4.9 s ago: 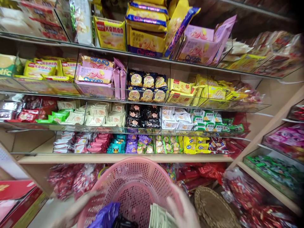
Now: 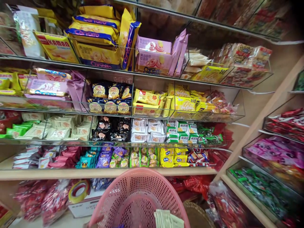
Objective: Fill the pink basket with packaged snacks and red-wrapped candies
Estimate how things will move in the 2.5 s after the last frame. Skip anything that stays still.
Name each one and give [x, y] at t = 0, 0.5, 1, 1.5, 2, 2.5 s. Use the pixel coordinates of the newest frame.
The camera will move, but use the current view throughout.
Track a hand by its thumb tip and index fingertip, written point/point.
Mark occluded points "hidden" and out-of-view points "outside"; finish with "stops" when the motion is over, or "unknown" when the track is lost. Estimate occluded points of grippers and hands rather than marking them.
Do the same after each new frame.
pink plastic basket: hidden [136, 199] [138, 206] [135, 217] [132, 210] [133, 198]

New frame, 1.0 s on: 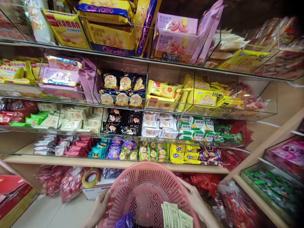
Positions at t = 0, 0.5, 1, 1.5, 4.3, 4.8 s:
pink plastic basket: [148, 199] [146, 212] [143, 205] [143, 191] [139, 188] [139, 188]
white biscuit packets: hidden hidden hidden hidden [151, 197] [143, 166]
left hand: [113, 188]/[113, 190] [111, 189]/[111, 193] [110, 187]/[109, 191] [107, 182]/[106, 178] [154, 205]/[149, 203] [143, 161]/[145, 163]
right hand: [180, 185]/[176, 178] [181, 190]/[177, 182] [178, 189]/[174, 182] [169, 141]/[165, 134] [151, 131]/[149, 121] [151, 131]/[149, 121]

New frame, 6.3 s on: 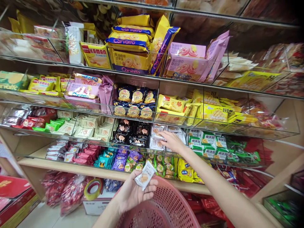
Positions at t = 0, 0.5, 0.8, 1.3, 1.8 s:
white biscuit packets: [145, 175] [153, 163] [158, 154] [158, 151] [161, 151]
left hand: [143, 171]/[156, 179] [151, 158]/[162, 162] [154, 148]/[163, 152] [153, 142]/[164, 148] [156, 144]/[163, 147]
right hand: [161, 141]/[158, 135] [163, 138]/[157, 133] [164, 138]/[159, 133] [167, 151]/[160, 144] [173, 150]/[165, 141]

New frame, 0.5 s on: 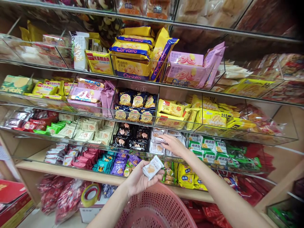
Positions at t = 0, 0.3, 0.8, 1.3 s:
white biscuit packets: [153, 168] [158, 159] [158, 156] [161, 155]
left hand: [150, 162]/[162, 167] [154, 152]/[163, 156] [153, 147]/[164, 153] [156, 148]/[163, 152]
right hand: [163, 143]/[157, 137] [164, 143]/[159, 137] [167, 155]/[160, 149] [173, 154]/[165, 146]

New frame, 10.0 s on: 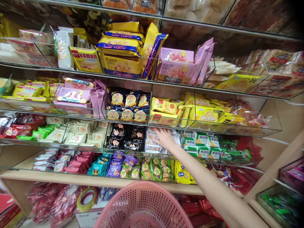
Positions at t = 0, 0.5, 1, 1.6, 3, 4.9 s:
small stack of white biscuit packets: hidden hidden hidden [154, 175] [157, 200] outside
right hand: [153, 139]/[154, 128] [155, 139]/[152, 128] [161, 141]/[155, 134] [158, 183]/[151, 164] [166, 208]/[156, 185] outside

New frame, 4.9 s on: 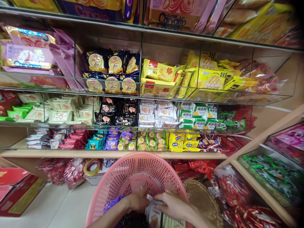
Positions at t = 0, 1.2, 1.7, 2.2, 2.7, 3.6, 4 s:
bunch of white snack packets: hidden hidden hidden hidden [169, 115] [170, 132] [164, 157]
right hand: [159, 207]/[158, 209] [170, 188]/[166, 179] unknown

